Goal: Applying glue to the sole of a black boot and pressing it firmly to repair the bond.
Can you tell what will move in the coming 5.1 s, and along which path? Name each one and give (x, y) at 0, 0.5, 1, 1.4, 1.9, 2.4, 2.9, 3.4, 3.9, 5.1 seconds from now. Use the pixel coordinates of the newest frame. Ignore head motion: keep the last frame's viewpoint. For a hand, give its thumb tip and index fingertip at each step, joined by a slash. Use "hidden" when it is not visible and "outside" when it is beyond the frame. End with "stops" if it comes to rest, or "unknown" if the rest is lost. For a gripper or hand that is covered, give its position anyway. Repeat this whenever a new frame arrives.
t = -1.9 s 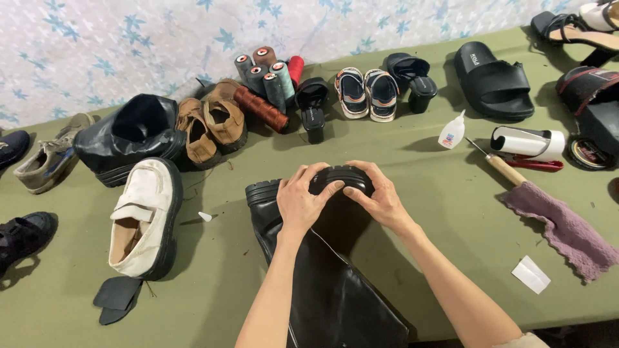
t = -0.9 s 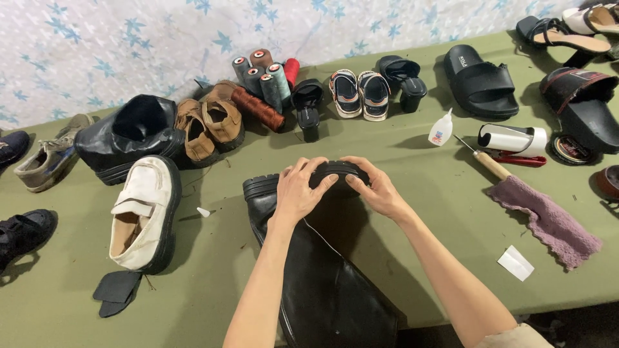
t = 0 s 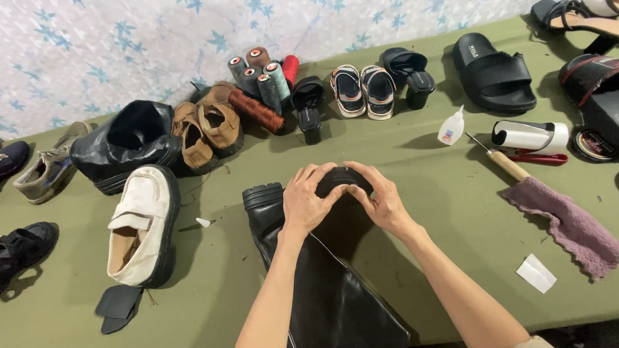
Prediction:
left hand: (346, 187)/(335, 169) (337, 191)/(335, 165) (337, 186)/(337, 167) (335, 199)/(336, 168) (334, 191)/(337, 168) (326, 195)/(325, 169) (325, 194)/(326, 172) (328, 203)/(326, 176) (326, 197)/(325, 174) (327, 192)/(324, 172)
right hand: (349, 188)/(345, 164) (349, 193)/(347, 166) (347, 187)/(345, 166) (341, 194)/(345, 167) (340, 189)/(340, 171) (341, 189)/(341, 172) (334, 193)/(335, 177) (330, 198)/(334, 180) (329, 195)/(335, 177) (328, 189)/(336, 175)

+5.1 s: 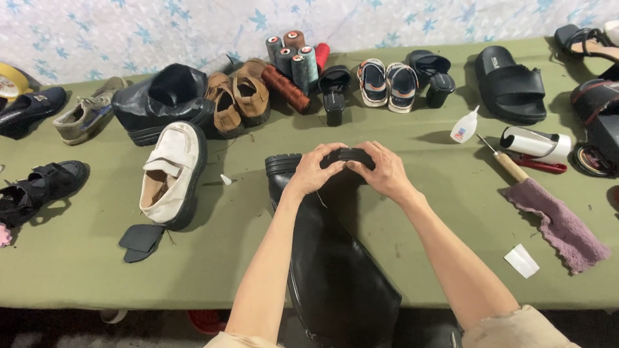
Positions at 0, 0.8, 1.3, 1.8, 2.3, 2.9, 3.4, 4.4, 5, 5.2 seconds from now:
right hand: (347, 162)/(355, 151) (346, 161)/(355, 149) (346, 160)/(354, 149) (347, 160)/(355, 150) (350, 161)/(357, 150) (348, 161)/(355, 150) (347, 163)/(354, 152) (352, 171)/(354, 152) (352, 176)/(354, 150) (353, 171)/(353, 150)

